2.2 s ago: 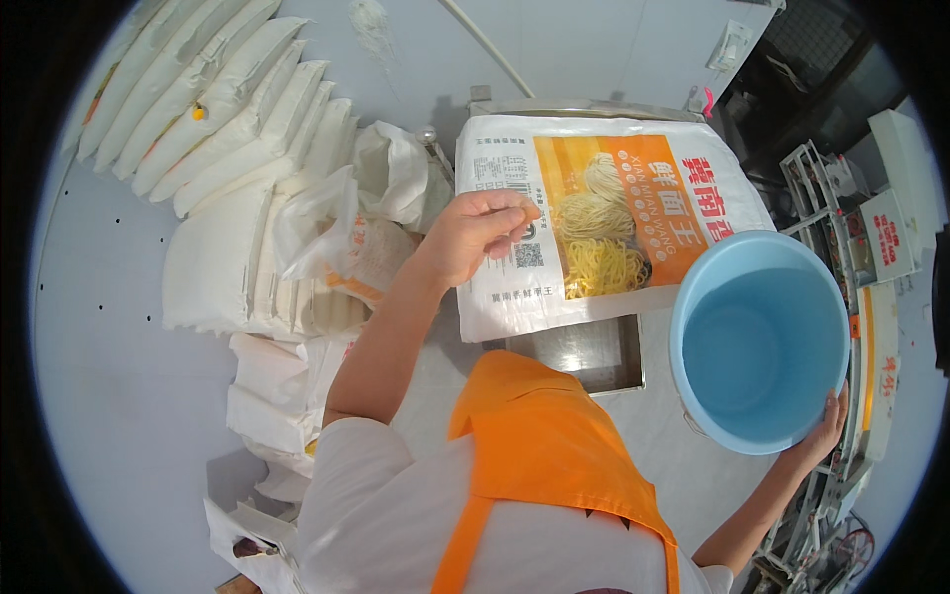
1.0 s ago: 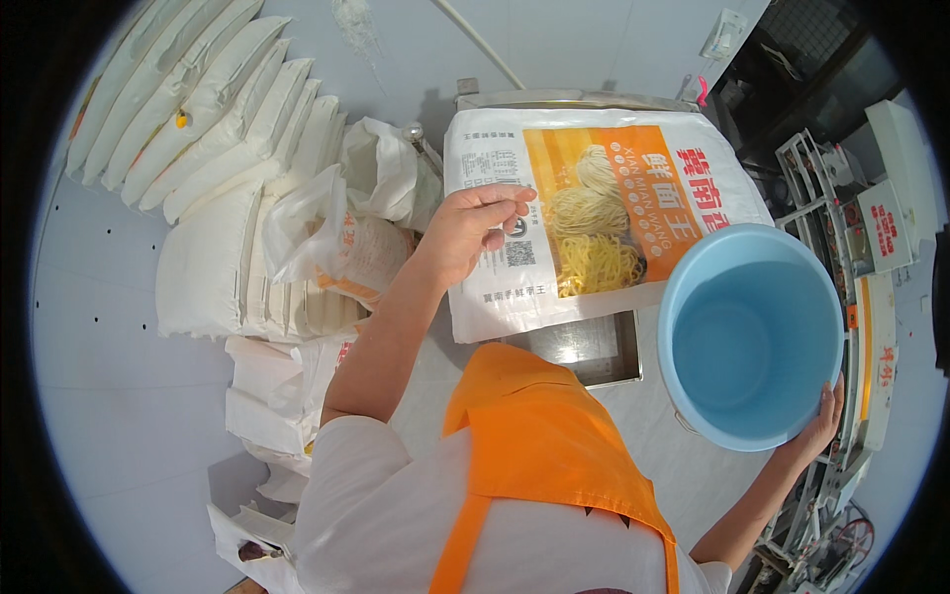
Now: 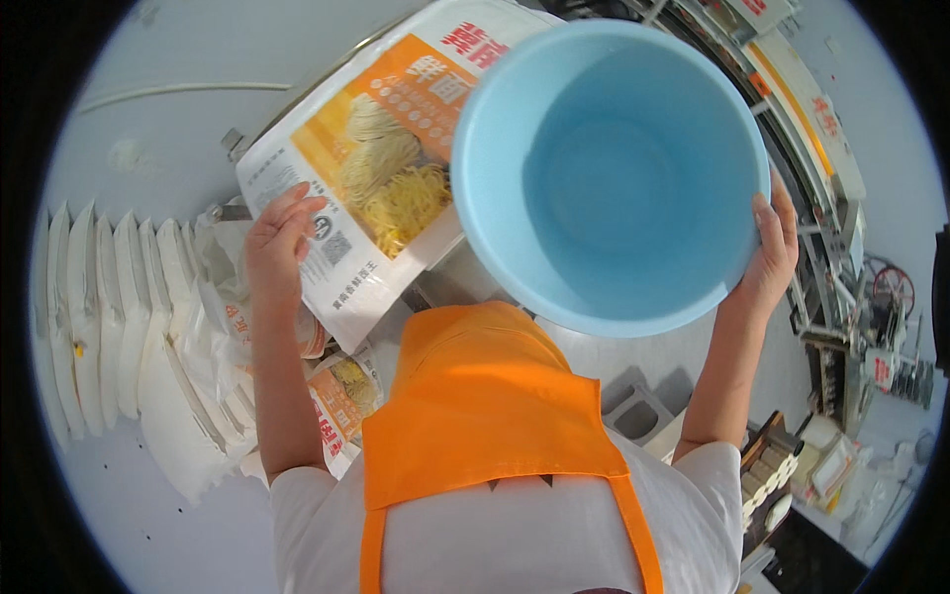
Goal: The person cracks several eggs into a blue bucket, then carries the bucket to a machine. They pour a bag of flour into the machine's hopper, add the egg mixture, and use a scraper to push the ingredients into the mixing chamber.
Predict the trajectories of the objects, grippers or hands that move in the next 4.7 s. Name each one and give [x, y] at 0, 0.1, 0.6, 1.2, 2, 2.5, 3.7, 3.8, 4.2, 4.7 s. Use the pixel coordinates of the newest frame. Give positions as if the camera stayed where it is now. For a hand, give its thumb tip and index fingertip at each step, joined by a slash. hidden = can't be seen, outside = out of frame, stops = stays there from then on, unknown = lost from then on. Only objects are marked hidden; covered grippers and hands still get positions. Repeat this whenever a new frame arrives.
light blue plastic bucket: [610, 178] [620, 181] [622, 195] [628, 198] [670, 208] [676, 199] [650, 83] [637, 71] [592, 35] outside
empty white and orange flour sack: [383, 160] [383, 160] [383, 160] [383, 160] [383, 160] [383, 160] [389, 138] [379, 143] [369, 143] [262, 172]
left hand: [304, 211]/[307, 188] [312, 204]/[315, 181] [340, 196]/[346, 174] [356, 183]/[362, 165] [380, 183]/[385, 168] [377, 178]/[380, 168] [434, 149]/[429, 127] [419, 148]/[410, 128] [432, 189]/[438, 155] [160, 259]/[154, 230]
right hand: [762, 202]/[767, 176] [767, 210]/[772, 184] [776, 239]/[770, 211] [778, 249]/[771, 220] [784, 258]/[796, 235] [786, 259]/[799, 231] [763, 117]/[782, 85] [751, 95]/[769, 65] [706, 28]/[719, 3] outside

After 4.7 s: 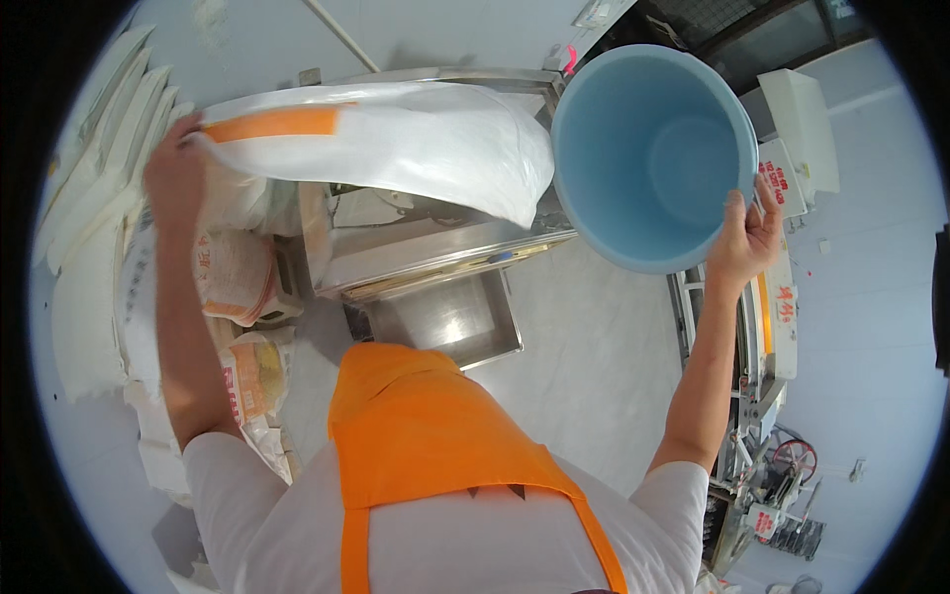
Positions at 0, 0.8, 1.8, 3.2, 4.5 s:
light blue plastic bucket: [655, 159] [561, 153] [539, 144] [545, 148] [508, 126]
empty white and orange flour sack: [334, 141] [185, 253] [213, 234] stops
left hand: [184, 151]/[196, 115] [191, 186]/[182, 163] [468, 207]/[494, 184] [501, 244]/[503, 236] [287, 392]/[287, 397]
right hand: [734, 194]/[753, 180] [621, 178]/[634, 154] [596, 164]/[610, 141] [604, 155]/[619, 136] [512, 193]/[506, 170]

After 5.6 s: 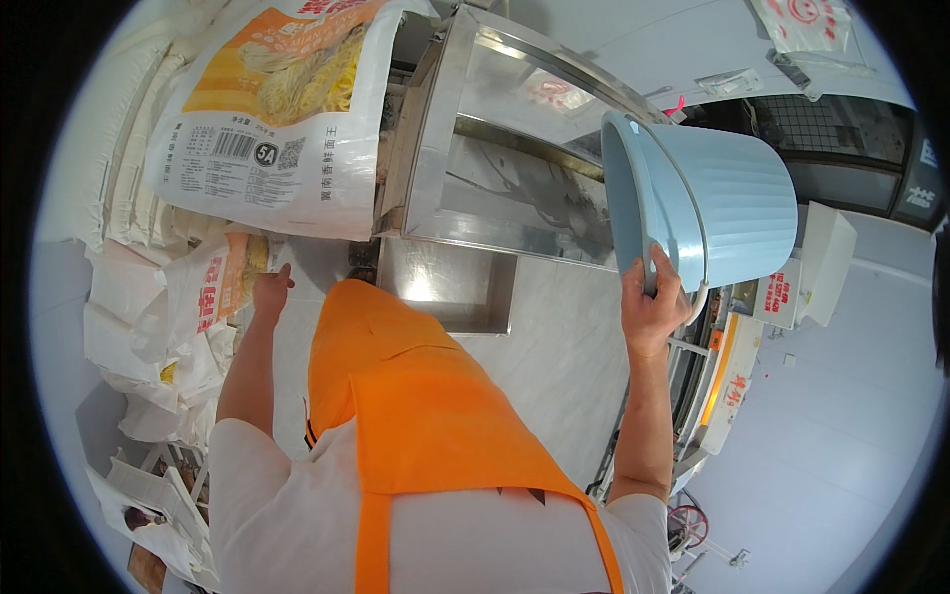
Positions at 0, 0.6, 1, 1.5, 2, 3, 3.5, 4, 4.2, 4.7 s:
light blue plastic bucket: [695, 205] [695, 214] [683, 202] [681, 206] [681, 210] [709, 214] [723, 222] [727, 226] [723, 225] [707, 228]
left hand: [287, 277]/[290, 285] [283, 278]/[289, 278] [283, 270]/[288, 268] [324, 305]/[318, 294] [321, 337]/[312, 349] [368, 309]/[356, 307] [418, 304]/[412, 289] [516, 231]/[513, 216] [525, 175]/[504, 159] [490, 113]/[468, 109]
right hand: [642, 261]/[657, 247] [638, 262]/[653, 249] [652, 260]/[671, 250] [656, 257]/[673, 246] [671, 257]/[692, 250] [671, 264]/[694, 253] [673, 266]/[697, 257] [681, 265]/[706, 257] [683, 267]/[707, 260] [683, 278]/[715, 268]

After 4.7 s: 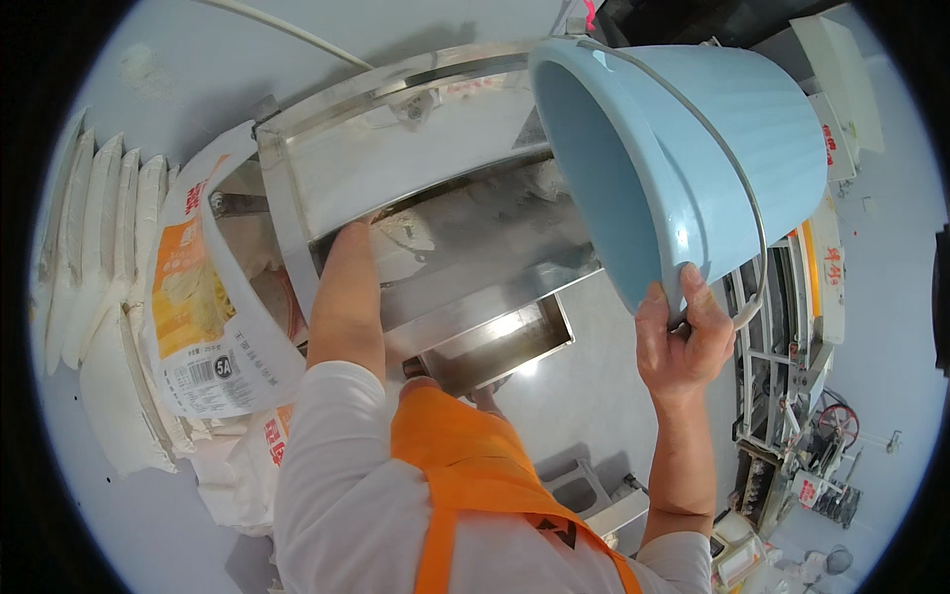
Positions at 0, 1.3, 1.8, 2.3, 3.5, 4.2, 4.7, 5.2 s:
light blue plastic bucket: [671, 171] [698, 198] [751, 292] [637, 424] [630, 375] stops
small lump of pale dough: hidden hidden [416, 224] [430, 196] hidden hidden hidden hidden
left hand: [390, 174]/[374, 182] [429, 217]/[421, 228] [418, 230]/[420, 204] [412, 221]/[395, 198] [406, 242]/[386, 256] [394, 174]/[376, 173] [561, 143]/[557, 141] [456, 205]/[445, 188]
right hand: [657, 285]/[689, 265] [748, 280]/[780, 269] [805, 390]/[815, 386] [663, 457]/[666, 462] [657, 326]/[661, 321] [644, 185]/[665, 173] stops

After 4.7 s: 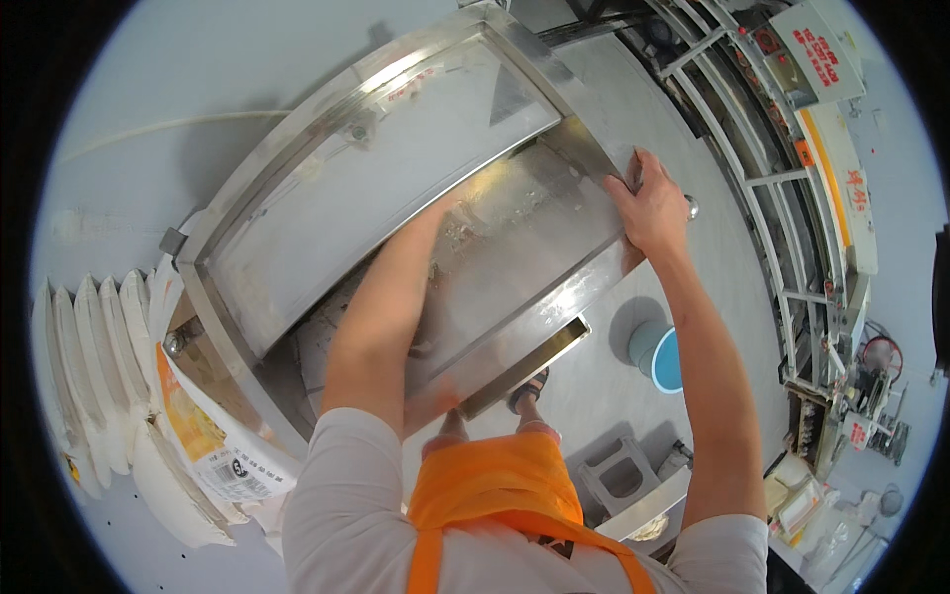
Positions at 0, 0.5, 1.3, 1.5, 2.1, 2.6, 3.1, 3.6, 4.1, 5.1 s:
left hand: [505, 148]/[504, 142] [391, 269]/[379, 247] [544, 245]/[559, 219] [418, 307]/[414, 275] [498, 146]/[492, 138] [372, 297]/[364, 273] [325, 257]/[313, 245] [340, 264]/[325, 258] [337, 304]/[352, 310] [220, 270]/[253, 274]
right hand: [616, 182]/[642, 156] [619, 181]/[642, 160] [615, 184]/[637, 160] [617, 183]/[640, 160] [615, 180]/[636, 170] [617, 183]/[640, 161] [614, 180]/[636, 167] [613, 180]/[632, 164] [369, 339]/[402, 275] [284, 466]/[266, 414]

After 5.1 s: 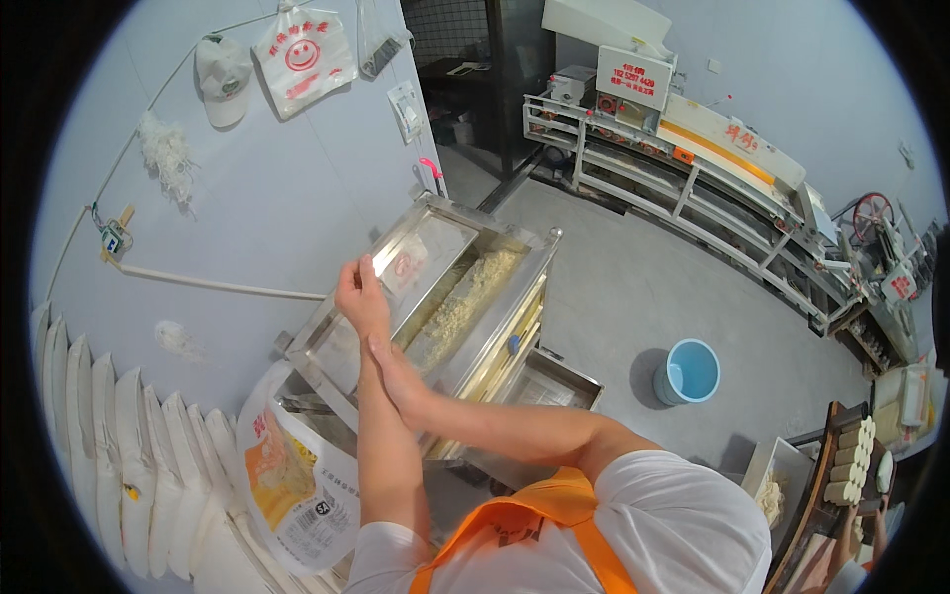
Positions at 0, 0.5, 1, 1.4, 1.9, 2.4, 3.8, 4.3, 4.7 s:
left hand: [367, 258]/[374, 266] [362, 241]/[364, 243] [436, 193]/[433, 195] [521, 260]/[508, 262] [601, 260]/[591, 266] [642, 216]/[633, 217] [477, 170]/[471, 180] [464, 105]/[463, 108] [420, 127]/[422, 130]
right hand: [379, 331]/[367, 345] [404, 265]/[390, 258] [479, 213]/[426, 227] [429, 272]/[418, 246] [574, 237]/[569, 256] [641, 199]/[636, 209] [495, 93]/[496, 109] [475, 133]/[477, 137] [467, 107]/[471, 109]

